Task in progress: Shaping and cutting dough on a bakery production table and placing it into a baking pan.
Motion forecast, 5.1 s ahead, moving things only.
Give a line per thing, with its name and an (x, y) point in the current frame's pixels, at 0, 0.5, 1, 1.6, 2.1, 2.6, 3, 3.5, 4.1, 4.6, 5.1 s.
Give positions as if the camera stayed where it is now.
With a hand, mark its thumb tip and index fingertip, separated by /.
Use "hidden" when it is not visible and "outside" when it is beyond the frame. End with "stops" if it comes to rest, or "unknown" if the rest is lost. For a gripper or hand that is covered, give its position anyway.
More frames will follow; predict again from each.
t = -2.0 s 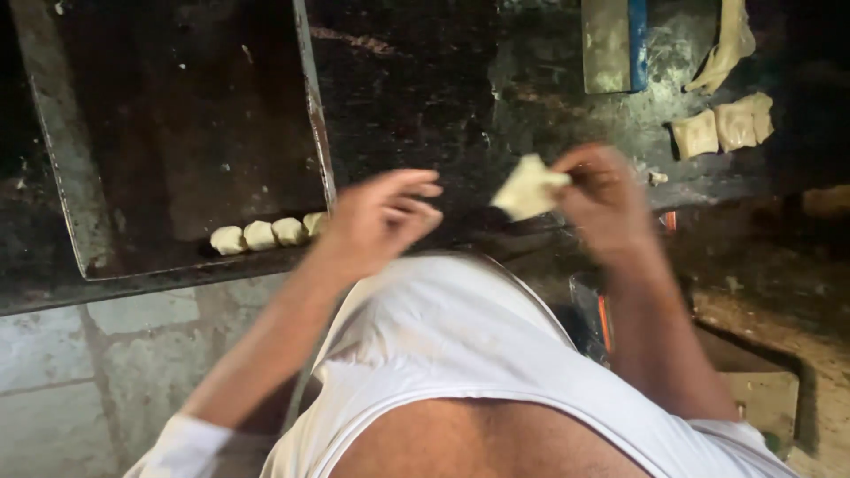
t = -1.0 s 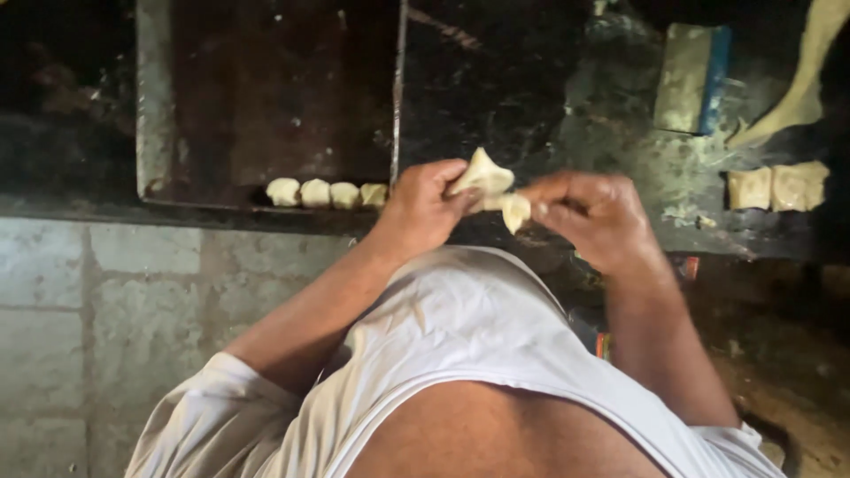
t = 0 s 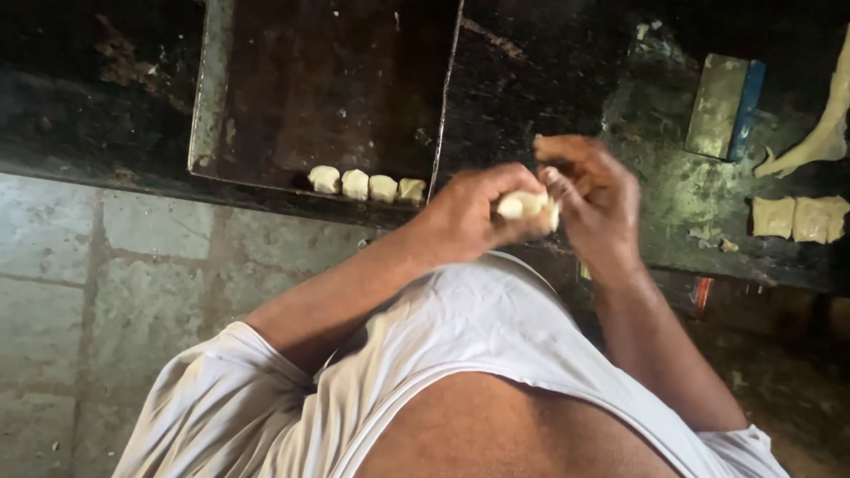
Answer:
pale dough piece: (527, 207) (526, 203) (551, 205) (510, 180) (470, 168) (423, 172) (353, 157) (356, 169) (359, 182) (316, 193) (316, 193)
pale dough piece: (773, 216) (773, 216) (773, 216) (773, 216) (773, 216) (773, 216) (773, 216) (773, 216) (773, 216) (773, 216) (737, 233)
left hand: (539, 214)/(534, 197) (523, 194)/(533, 188) (527, 207)/(509, 207) (503, 200)/(488, 188) (480, 176)/(496, 160) (454, 176)/(443, 130) (341, 160)/(327, 132) (387, 182)/(385, 174) (361, 171)/(366, 159) (312, 159)/(307, 136) (534, 194)/(538, 165)
right hand: (551, 173)/(543, 155) (534, 216)/(546, 205) (573, 212)/(584, 206) (532, 175)/(521, 162) (490, 214)/(496, 192) (477, 187)/(459, 158) (407, 149)/(406, 136) (437, 137)/(419, 126) (660, 184)/(653, 178) outside (737, 242)/(758, 225)

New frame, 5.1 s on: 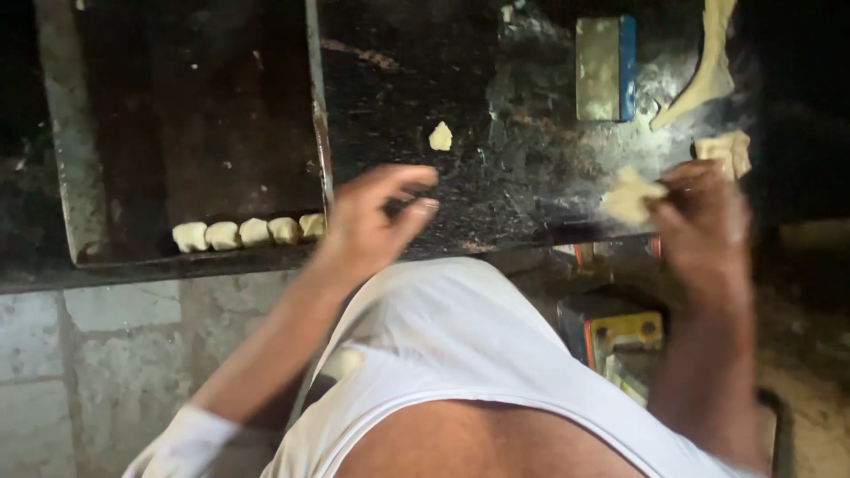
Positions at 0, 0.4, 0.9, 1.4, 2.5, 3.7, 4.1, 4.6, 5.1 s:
pale dough piece: (631, 198) (464, 196) (477, 203) (473, 181) (454, 179) (258, 199) (237, 215) (204, 219) (156, 226)
pale dough piece: (715, 153) (715, 153) (715, 153) (715, 153) (715, 153) hidden hidden (748, 182) (618, 200)
left hand: (431, 200)/(430, 171) (474, 199)/(477, 195) (492, 180)/(488, 162) (508, 183)/(504, 146) (274, 179)/(254, 137) (281, 193)/(292, 188) (250, 210)/(254, 200) (237, 176)/(239, 146) (441, 209)/(448, 178)
right hand: (650, 201)/(665, 181) (499, 191)/(490, 175) (519, 169)/(510, 173) unknown

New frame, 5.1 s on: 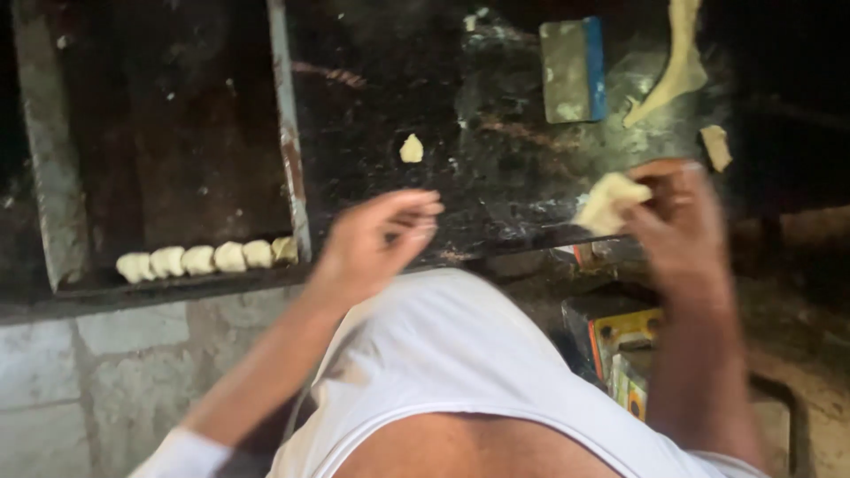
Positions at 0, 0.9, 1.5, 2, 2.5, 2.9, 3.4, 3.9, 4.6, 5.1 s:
pale dough piece: (610, 203) (413, 209) (406, 190) (404, 226) (438, 216) (286, 212) (66, 287) (114, 246) stops
narrow dough offcut: (716, 147) (716, 147) (716, 147) (716, 147) (716, 147) (716, 147) (716, 147) (716, 147) (705, 162) (560, 215)
small dough scrap: (412, 149) (412, 149) (412, 149) (412, 149) (412, 149) (412, 149) (412, 149) (485, 157) hidden hidden
left hand: (426, 228)/(430, 196) (442, 210)/(438, 200) (446, 195)/(454, 180) (422, 204)/(393, 141) (230, 227)/(200, 198) (198, 255)/(175, 242) (213, 261)/(192, 248) (263, 219)/(255, 198) (376, 214)/(381, 194) (389, 225)/(392, 205)
right hand: (622, 205)/(635, 178) (461, 188)/(453, 163) (454, 210)/(457, 193) (434, 208)/(428, 181) (465, 205)/(467, 187) (355, 184)/(344, 170) (253, 188)/(238, 179) (485, 160)/(492, 146) (702, 180)/(702, 183) (563, 228)/(565, 209)

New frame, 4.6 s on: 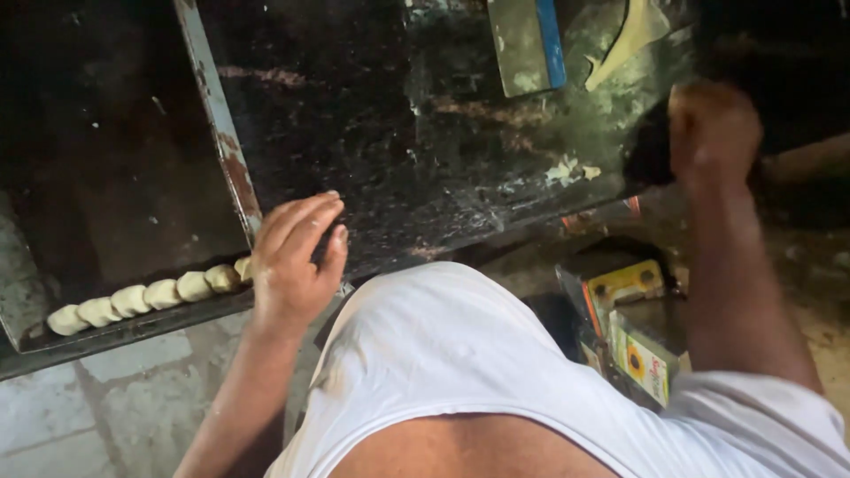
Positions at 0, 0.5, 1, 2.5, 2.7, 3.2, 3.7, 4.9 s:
narrow dough offcut: (680, 96) (529, 190) (427, 247) (393, 7) stops
long dough strip: (632, 37) (632, 37) (632, 37) (509, 183) (468, 206) (434, 215) (411, 223) (411, 223)
blue-handled metal dough scraper: (527, 45) (527, 45) (527, 45) (527, 45) (527, 45) (527, 45) (527, 45) (480, 149)
left hand: (334, 223)/(334, 201) (351, 232)/(349, 210) (355, 229)/(353, 209) (398, 265)/(397, 237) (393, 262)/(389, 232) (383, 268)/(380, 241) (361, 263)/(358, 240) (370, 259)/(367, 234)
right hand: (682, 112)/(682, 116) (540, 194)/(539, 173) (474, 248)/(451, 222) (610, 101)/(604, 79) (561, 149)/(557, 139) (503, 185)/(518, 132) (485, 201)/(496, 147) (488, 117)/(503, 86)

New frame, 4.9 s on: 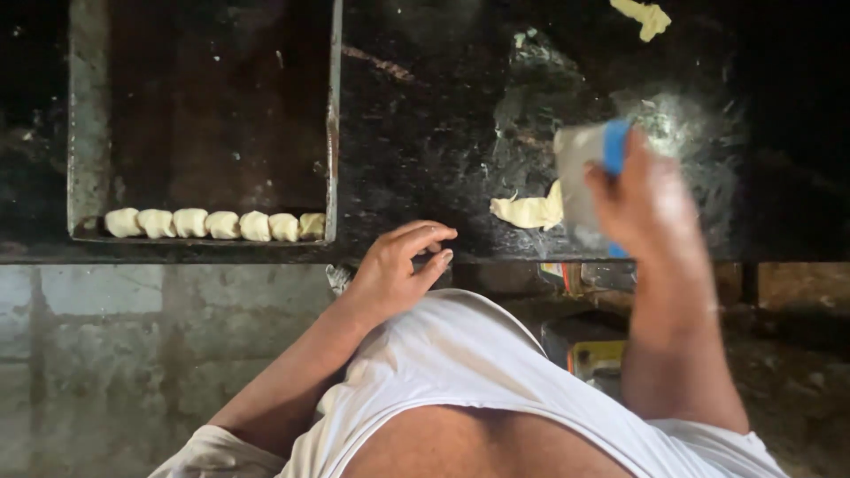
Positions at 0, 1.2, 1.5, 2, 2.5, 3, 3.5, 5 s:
narrow dough offcut: (641, 16) (641, 16) (641, 16) (641, 16) (450, 163) (430, 185) (432, 184) (381, 210)
blue-handled metal dough scraper: (592, 183) (659, 199) stops
tapered dough piece: hidden (494, 230) (483, 231) (424, 209) (409, 187) (453, 175) (469, 195) (435, 199)
left hand: (449, 255)/(453, 233) (447, 254)/(449, 230) (450, 255)/(453, 234) (421, 221)/(427, 202) (418, 200)/(417, 177) (459, 172)/(465, 156) (464, 185)/(475, 178) (450, 214)/(458, 189)
right hand: (582, 163)/(601, 141) (555, 213)/(552, 186) (502, 241)/(500, 227) (605, 78)/(623, 45) (490, 161)/(492, 151) (470, 246)/(474, 240) (483, 188)/(489, 169) (453, 218)/(457, 200)

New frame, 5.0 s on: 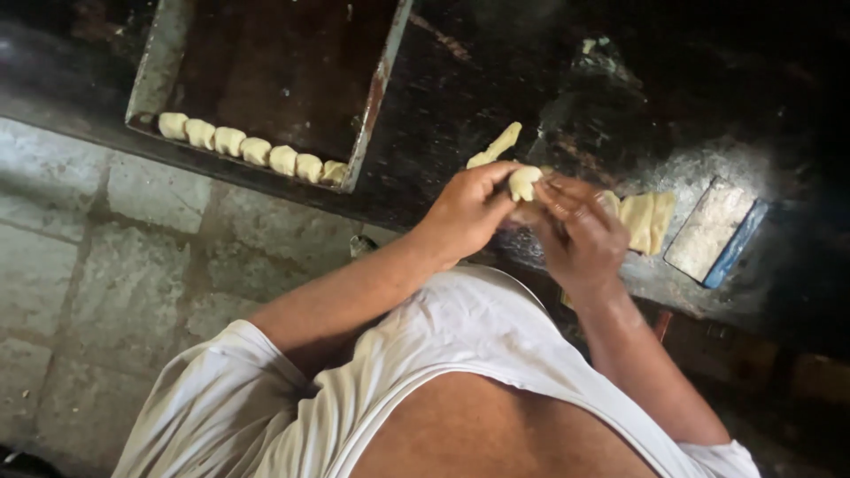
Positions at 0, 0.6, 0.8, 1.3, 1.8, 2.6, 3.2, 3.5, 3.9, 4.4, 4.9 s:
tapered dough piece: (525, 183) (491, 184) (475, 205) (472, 226) (318, 158) (391, 175) (380, 175) (366, 170) (340, 160) stops
curved dough piece: (608, 204) (608, 204) (608, 204) (608, 204) (608, 204) (608, 204) (608, 204) (608, 204) (608, 204) (542, 252) (514, 227)
left hand: (528, 203)/(541, 181) (501, 196)/(504, 177) (466, 181)/(449, 123) (303, 168)/(297, 142) (256, 164)/(242, 142) (427, 187)/(429, 166) (395, 176)/(403, 163) (386, 152)/(388, 124) (450, 196)/(457, 176) (534, 261)/(539, 230) (509, 204)/(518, 202)
right hand: (531, 207)/(544, 190) (515, 192)/(504, 172) (498, 197)/(497, 190) (495, 220)/(501, 205) (391, 147)/(391, 130) (518, 164)/(509, 147) (610, 214)/(608, 203) (664, 211)/(661, 191) (622, 227)/(628, 198) (559, 246)/(564, 227) (517, 238)/(523, 224)

